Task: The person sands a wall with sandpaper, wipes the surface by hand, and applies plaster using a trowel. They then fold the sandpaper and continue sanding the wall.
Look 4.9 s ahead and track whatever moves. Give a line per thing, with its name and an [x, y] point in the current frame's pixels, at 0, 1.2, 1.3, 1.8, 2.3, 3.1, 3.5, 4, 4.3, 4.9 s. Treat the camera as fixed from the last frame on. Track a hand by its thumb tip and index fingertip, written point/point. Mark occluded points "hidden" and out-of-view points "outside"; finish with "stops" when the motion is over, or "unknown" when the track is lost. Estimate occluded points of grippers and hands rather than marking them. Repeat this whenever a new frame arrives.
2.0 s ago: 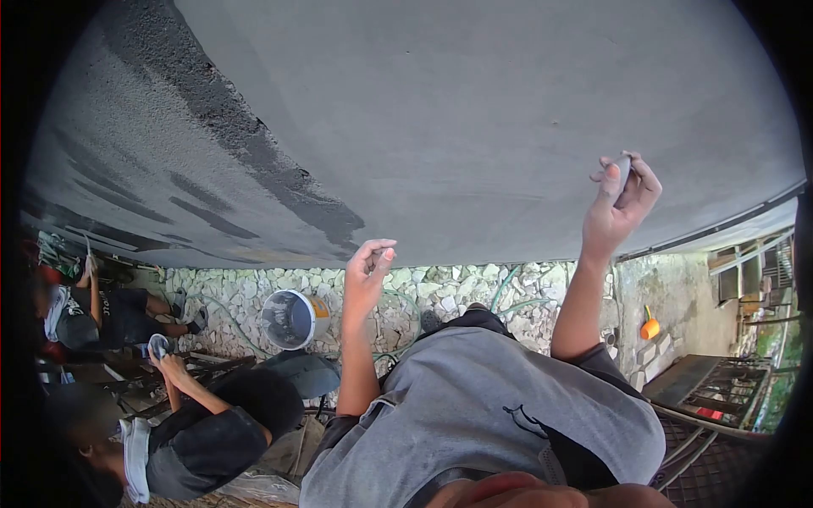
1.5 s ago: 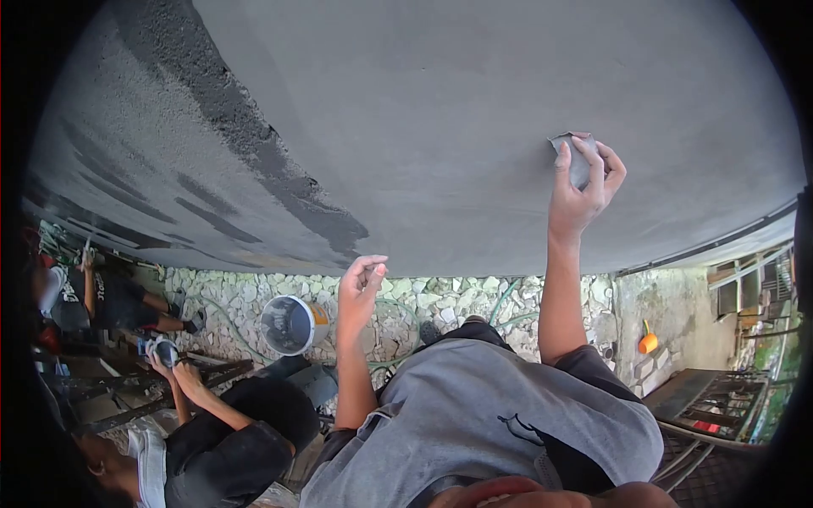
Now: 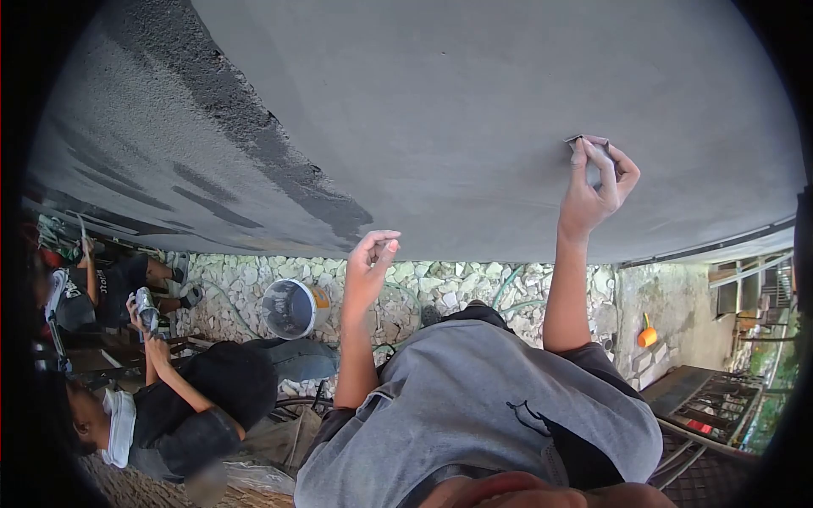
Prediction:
folded piece of sandpaper: [592, 155] [595, 157] [597, 157] [604, 155] [603, 153] [605, 154] [605, 152] [612, 156] [534, 218] [603, 201]
left hand: [396, 244]/[396, 236] [395, 240]/[397, 232] [395, 239]/[397, 231] [398, 232]/[400, 227] [404, 228]/[405, 221] [404, 233]/[404, 227] [400, 231]/[400, 225] [390, 239]/[390, 232] [421, 246]/[422, 238] [419, 251]/[419, 242]
right hand: [578, 148]/[585, 143] [582, 147]/[588, 144] [583, 147]/[590, 144] [591, 143]/[621, 142] [592, 144]/[620, 146] [589, 144]/[618, 146] [588, 140]/[622, 144] [598, 150]/[629, 155] [534, 208]/[548, 205] [620, 201]/[619, 192]

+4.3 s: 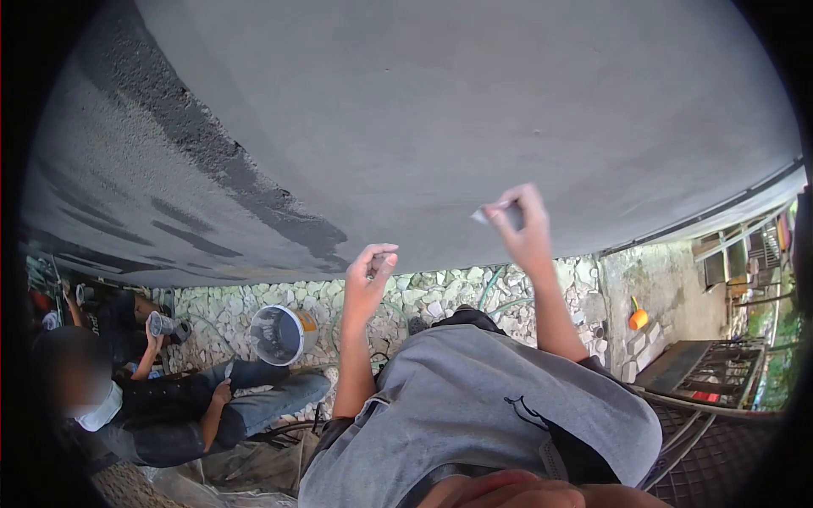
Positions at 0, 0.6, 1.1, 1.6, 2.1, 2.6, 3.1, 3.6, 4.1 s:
folded piece of sandpaper: [498, 216] [567, 191] [542, 195] [439, 243] [479, 226] [525, 215] [333, 171] [363, 129] [372, 130]
left hand: [393, 257]/[393, 249] [392, 262]/[391, 253] [392, 267]/[390, 258] [473, 286]/[453, 249] [503, 258]/[484, 217] [516, 239]/[514, 206] [370, 177]/[332, 162] [442, 145]/[342, 136] [438, 132]/[344, 130]
right hand: [497, 207]/[511, 201] [583, 188]/[582, 180] [558, 193]/[555, 187] [457, 241]/[462, 250] [495, 225]/[490, 233] [539, 219]/[534, 228] [667, 168]/[653, 189] stops

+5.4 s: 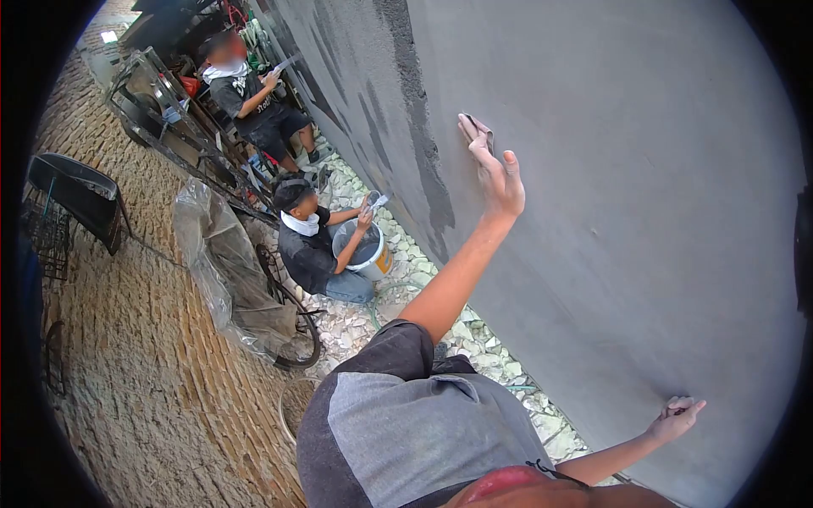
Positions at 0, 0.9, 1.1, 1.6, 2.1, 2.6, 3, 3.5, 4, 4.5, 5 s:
folded piece of sandpaper: [481, 132] [479, 126] [481, 127] [482, 128] [483, 130] [481, 129] [481, 125] [477, 124] [499, 164] [471, 107] [469, 117]
left hand: [507, 155]/[483, 126] [494, 136]/[487, 127] [502, 148]/[487, 126] [512, 158]/[470, 117] [504, 151]/[467, 114] [506, 151]/[474, 113] [507, 155]/[459, 111] [498, 135]/[451, 105] [515, 183]/[473, 140] [480, 124]/[447, 93] [478, 132]/[446, 103]

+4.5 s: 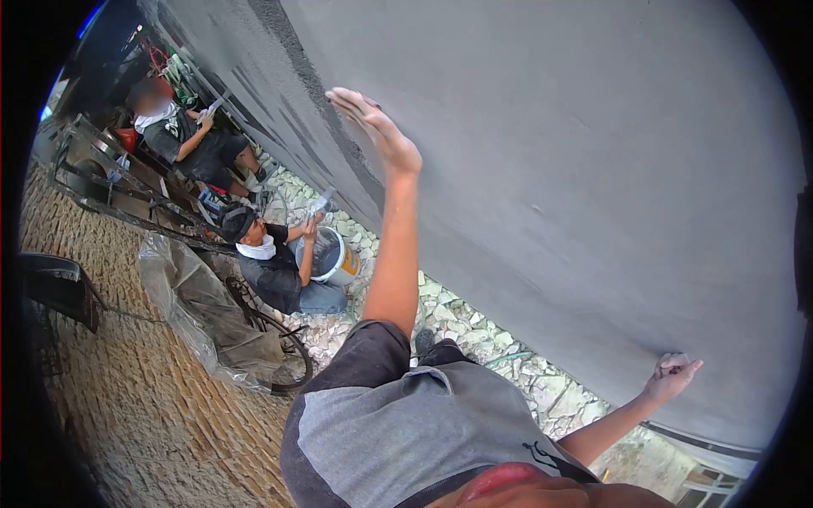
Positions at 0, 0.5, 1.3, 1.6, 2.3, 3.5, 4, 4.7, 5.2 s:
folded piece of sandpaper: [368, 103] [370, 114] [440, 184] [446, 193] [458, 213] [435, 176] [404, 141] [386, 120] [416, 141]
left hand: [378, 121]/[343, 94] [381, 129]/[346, 104] [438, 190]/[399, 158] unknown

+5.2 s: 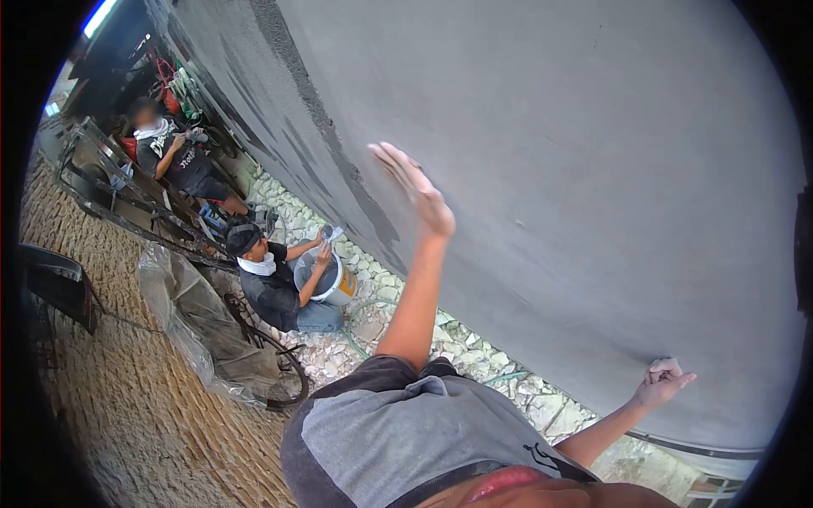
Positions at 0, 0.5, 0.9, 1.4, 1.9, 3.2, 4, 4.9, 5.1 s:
folded piece of sandpaper: [412, 164] [395, 139] [386, 139] [349, 115] [365, 129] [427, 186] [403, 280] [405, 276] [403, 272]
left hand: [410, 178]/[370, 140] [417, 173]/[369, 127] [393, 152]/[351, 118] [350, 118]/[321, 103] [364, 127]/[331, 110] [442, 205]/[411, 175] [392, 265]/[409, 271] [389, 259]/[404, 260] [385, 258]/[402, 255]
right hand: [694, 378]/[657, 373] [694, 379]/[657, 373] [694, 378]/[657, 372] [693, 378]/[657, 372] [693, 380]/[657, 371] [691, 382]/[654, 375] [404, 293]/[414, 294] [416, 288]/[421, 286] [404, 287]/[409, 283]

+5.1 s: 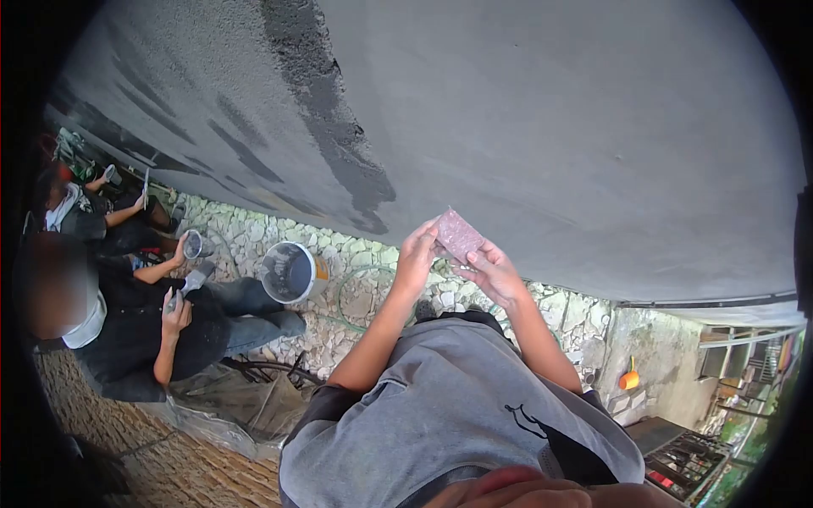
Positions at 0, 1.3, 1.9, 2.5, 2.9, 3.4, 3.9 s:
folded piece of sandpaper: [459, 236] [450, 251] [467, 260] [524, 300] [513, 266] [503, 244] [713, 271]
left hand: [432, 228]/[444, 217] [415, 216]/[420, 211] [453, 258]/[456, 251] [507, 301]/[515, 304] [497, 272]/[508, 272] [495, 251]/[502, 244] [496, 256]/[497, 240]
right hand: [470, 252]/[469, 245] [461, 263]/[463, 258] [481, 265]/[482, 261] [549, 230]/[523, 231] [537, 260]/[524, 233] [508, 266]/[514, 236] [696, 278]/[714, 265]

